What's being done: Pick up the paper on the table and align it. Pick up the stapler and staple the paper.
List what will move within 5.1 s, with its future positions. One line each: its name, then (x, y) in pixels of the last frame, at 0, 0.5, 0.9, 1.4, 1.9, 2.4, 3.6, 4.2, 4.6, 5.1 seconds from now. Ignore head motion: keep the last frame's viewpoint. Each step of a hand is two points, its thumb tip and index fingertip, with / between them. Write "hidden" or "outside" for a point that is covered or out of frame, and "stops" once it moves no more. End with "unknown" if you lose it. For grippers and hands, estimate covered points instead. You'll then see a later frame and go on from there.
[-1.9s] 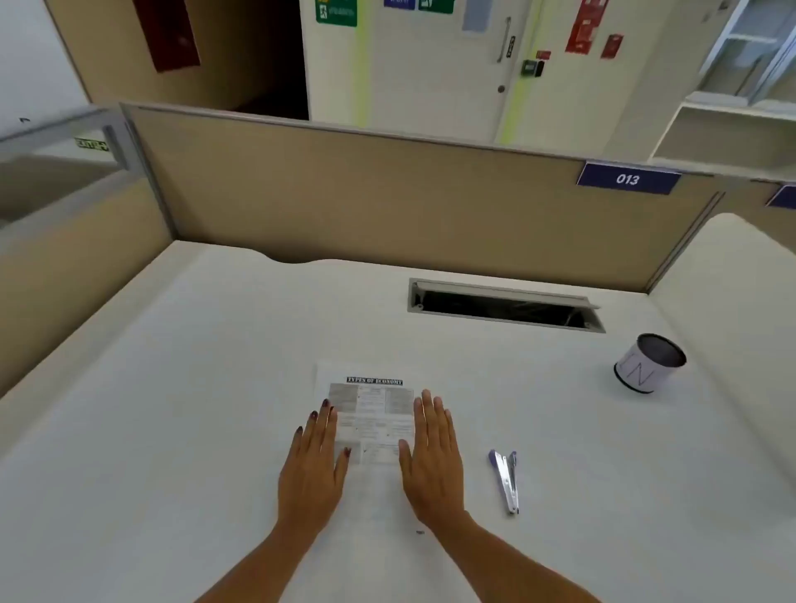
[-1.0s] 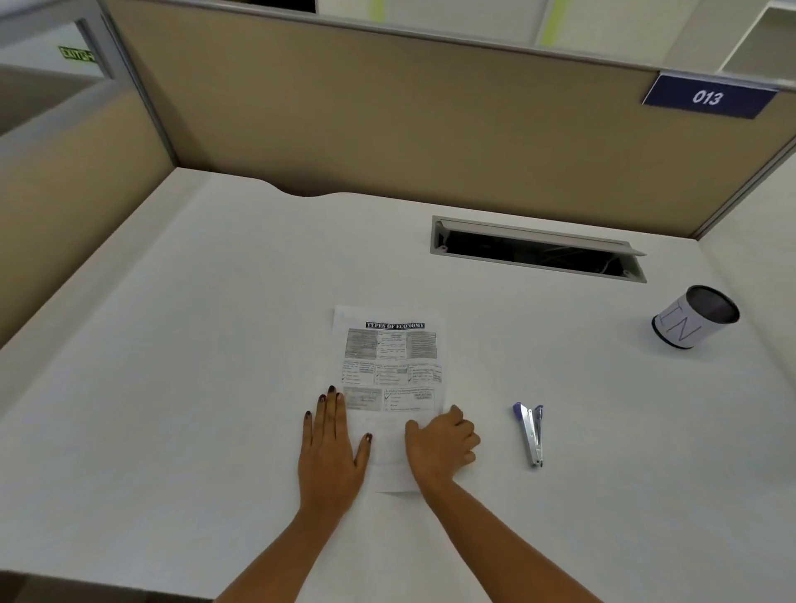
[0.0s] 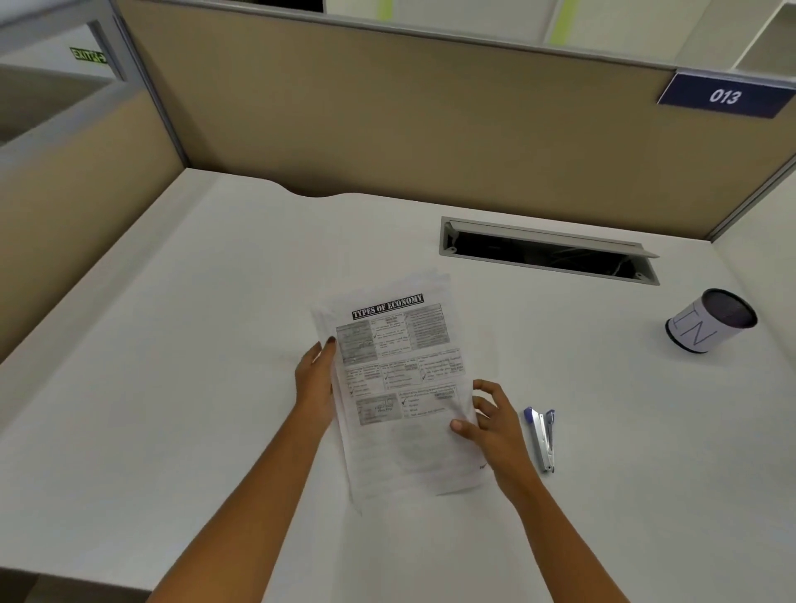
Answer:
stack of printed white paper: (403, 385) (409, 374) (399, 347) (409, 327) (397, 336) (392, 347) (396, 346) (398, 345) (394, 349) (394, 354)
small silver and blue stapler: (542, 438) (542, 438) (542, 438) (542, 438) (542, 438) (545, 425) (487, 382) (492, 391) (509, 391) (516, 389)
left hand: (337, 340)/(333, 343) (343, 310)/(351, 307) (378, 316)/(383, 313) (350, 348)/(363, 315) (416, 350)/(412, 331) (410, 356)/(407, 337) (421, 352)/(420, 339) (440, 344)/(432, 343) (452, 346)/(451, 343) (456, 353)/(461, 350)
right hand: (446, 424)/(465, 389) (465, 404)/(489, 384) (444, 326)/(419, 336) (440, 323)/(435, 312) (448, 330)/(432, 331) (530, 415)/(562, 414) (491, 388)/(491, 380) (481, 378)/(483, 357) (487, 374)/(484, 356) (492, 368)/(485, 361)

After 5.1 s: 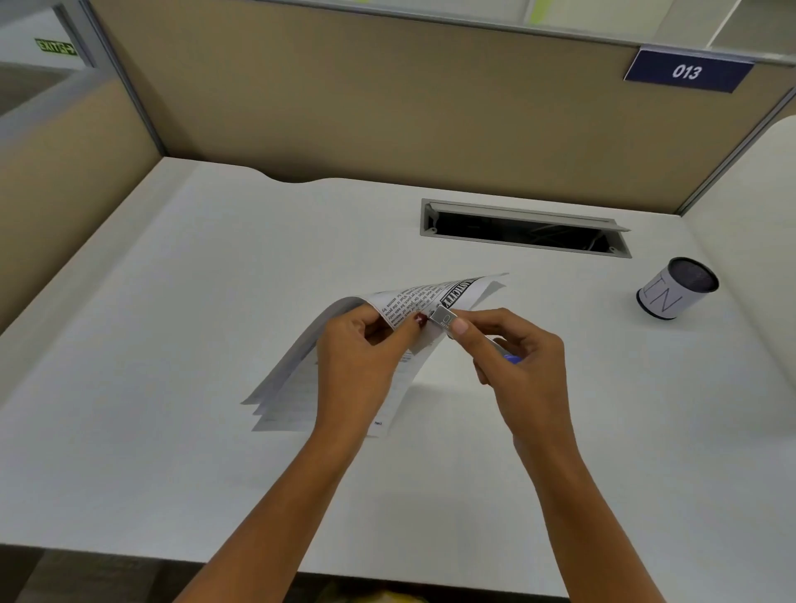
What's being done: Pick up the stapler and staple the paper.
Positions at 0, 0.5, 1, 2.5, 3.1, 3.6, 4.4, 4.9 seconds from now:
stack of printed white paper: (363, 306) (367, 296) (374, 282) (397, 266) (391, 266) (388, 268) (392, 266) (385, 264)
small silver and blue stapler: (478, 336) (482, 324) (491, 311) (565, 297) (589, 310) (570, 323) (580, 316) (594, 312)
left hand: (425, 309)/(428, 304) (422, 301)/(425, 295) (429, 284)/(427, 271) (462, 262)/(454, 257) (470, 263)/(452, 242) (465, 271)/(449, 245) (482, 270)/(452, 245) (465, 257)/(448, 257)
right hand: (458, 321)/(452, 316) (456, 308)/(452, 305) (464, 299)/(459, 292) (504, 282)/(509, 240) (513, 291)/(530, 237) (501, 301)/(513, 255) (509, 287)/(531, 237) (523, 280)/(527, 237)

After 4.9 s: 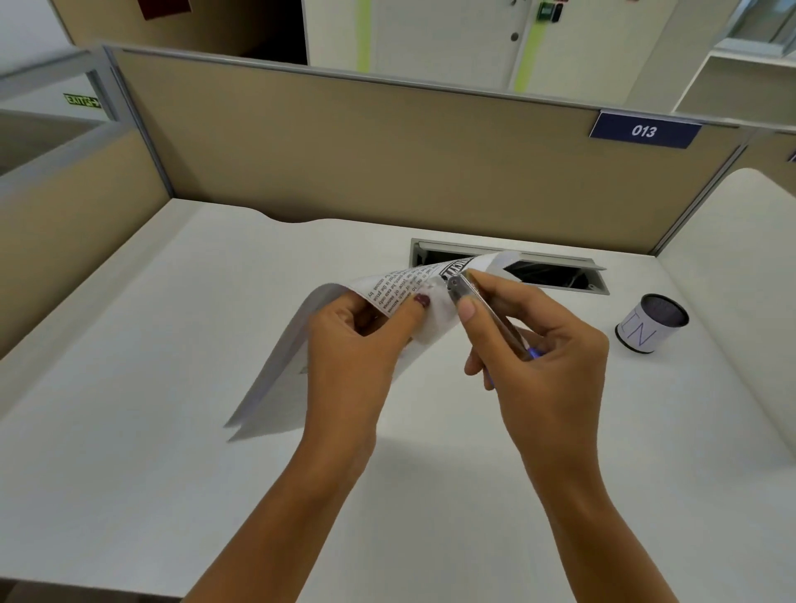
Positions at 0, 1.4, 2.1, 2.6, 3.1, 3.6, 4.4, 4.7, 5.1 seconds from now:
stack of printed white paper: (354, 290) (347, 295) (358, 298) (391, 355) (379, 342) (388, 341) (378, 335) (380, 338) (390, 343)
small silver and blue stapler: (494, 318) (480, 324) (480, 323) (470, 330) (501, 319) (481, 309) (470, 314) (484, 305) (482, 310)
left hand: (423, 284)/(409, 284) (406, 277)/(404, 323) (411, 278)/(407, 315) (414, 277)/(396, 326) (405, 256)/(383, 303) (409, 264)/(397, 305) (407, 269)/(401, 305) (409, 263)/(402, 288) (411, 269)/(414, 301)
right hand: (470, 303)/(476, 268) (454, 318)/(454, 282) (449, 319)/(452, 283) (449, 317)/(441, 308) (464, 316)/(482, 276) (450, 305)/(456, 270) (439, 310)/(440, 282) (447, 302)/(456, 266) (444, 302)/(450, 271)

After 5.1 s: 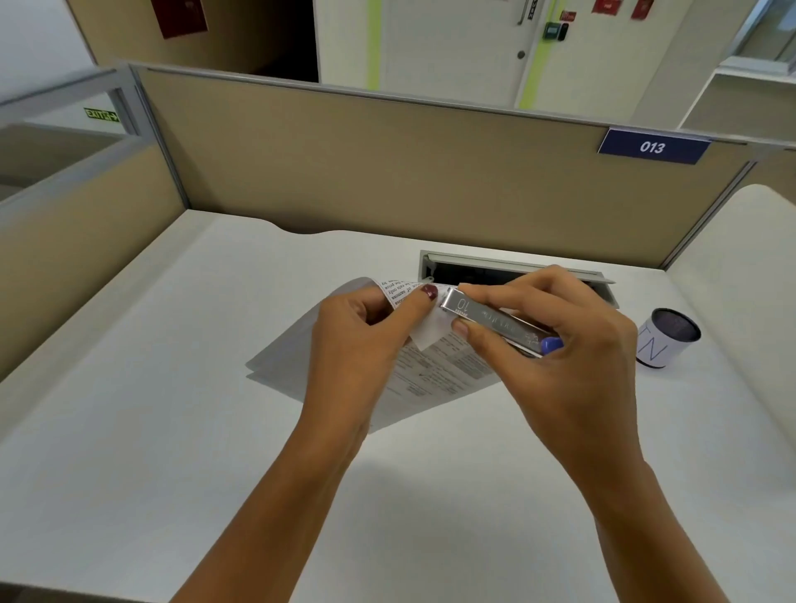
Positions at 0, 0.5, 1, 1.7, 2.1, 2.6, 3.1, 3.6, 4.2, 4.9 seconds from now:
stack of printed white paper: (408, 354) (404, 357) (394, 358) (400, 358) (403, 370) (398, 369) (345, 295) (390, 353) (390, 352) (389, 359)
small silver and blue stapler: (500, 323) (486, 334) (496, 346) (504, 329) (503, 329) (486, 338) (476, 326) (497, 324) (482, 325) (481, 328)
left hand: (429, 282)/(432, 313) (426, 294)/(427, 322) (426, 284)/(412, 318) (431, 298)/(425, 319) (439, 306)/(423, 327) (425, 309)/(414, 337) (419, 289)/(417, 314) (412, 286)/(402, 307) (405, 288)/(410, 310) (408, 285)/(423, 317)
right hand: (463, 315)/(468, 285) (454, 334)/(460, 308) (453, 321)/(452, 307) (467, 321)/(474, 286) (470, 323)/(468, 294) (449, 333)/(457, 301) (447, 318)/(453, 287) (470, 299)/(481, 270) (443, 315)/(456, 282) (447, 320)/(454, 295)

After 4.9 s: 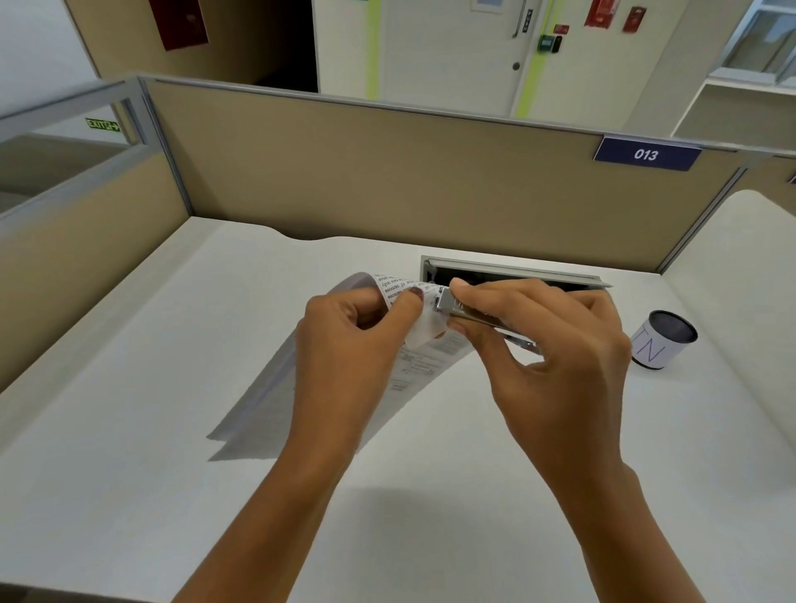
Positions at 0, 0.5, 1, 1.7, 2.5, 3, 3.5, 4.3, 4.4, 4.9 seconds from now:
stack of printed white paper: (403, 352) (404, 356) (390, 349) (374, 285) (367, 290) (362, 280) (369, 276) (364, 281) (362, 284) (344, 294)
small silver and blue stapler: (490, 322) (468, 321) (482, 312) (486, 320) (488, 326) (483, 318) (485, 317) (485, 319) (485, 319) (479, 324)
left hand: (421, 282)/(435, 311) (422, 290)/(432, 316) (409, 276)/(429, 295) (418, 287)/(419, 275) (424, 289)/(432, 283) (424, 293)/(425, 280) (423, 285)/(427, 280) (425, 291)/(426, 270) (425, 290)/(428, 274) (417, 294)/(423, 283)
right hand: (458, 315)/(463, 291) (460, 305)/(458, 294) (454, 306)/(451, 288) (446, 319)/(460, 291) (452, 319)/(461, 297) (456, 305)/(463, 281) (457, 304)/(460, 285) (456, 309)/(463, 282) (453, 311)/(460, 284) (442, 315)/(451, 292)

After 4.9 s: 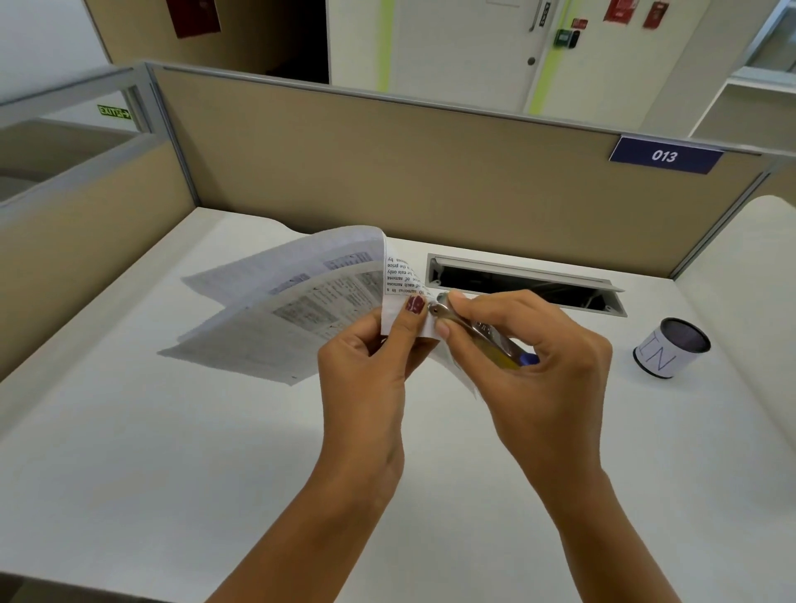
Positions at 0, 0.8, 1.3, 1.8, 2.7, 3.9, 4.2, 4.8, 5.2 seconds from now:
stack of printed white paper: (343, 298) (345, 291) (356, 297) (362, 309) (335, 300) (364, 347) (412, 356) (333, 336) (318, 326)
small silver and blue stapler: (485, 334) (474, 345) (478, 345) (478, 345) (484, 363) (486, 380) (503, 370) (495, 338) (491, 332)
left hand: (421, 301)/(427, 289) (420, 299)/(415, 273) (403, 291)/(399, 276) (410, 305)/(408, 295) (407, 310)/(409, 293) (404, 336)/(396, 332) (414, 338)/(426, 336) (401, 318)/(370, 294) (410, 304)/(365, 279)
right hand: (446, 323)/(457, 299) (454, 318)/(464, 285) (446, 324)/(459, 291) (442, 325)/(455, 294) (488, 314)/(474, 300) (451, 317)/(443, 322) (456, 315)/(450, 330) (463, 338)/(480, 297) (461, 330)/(473, 314)

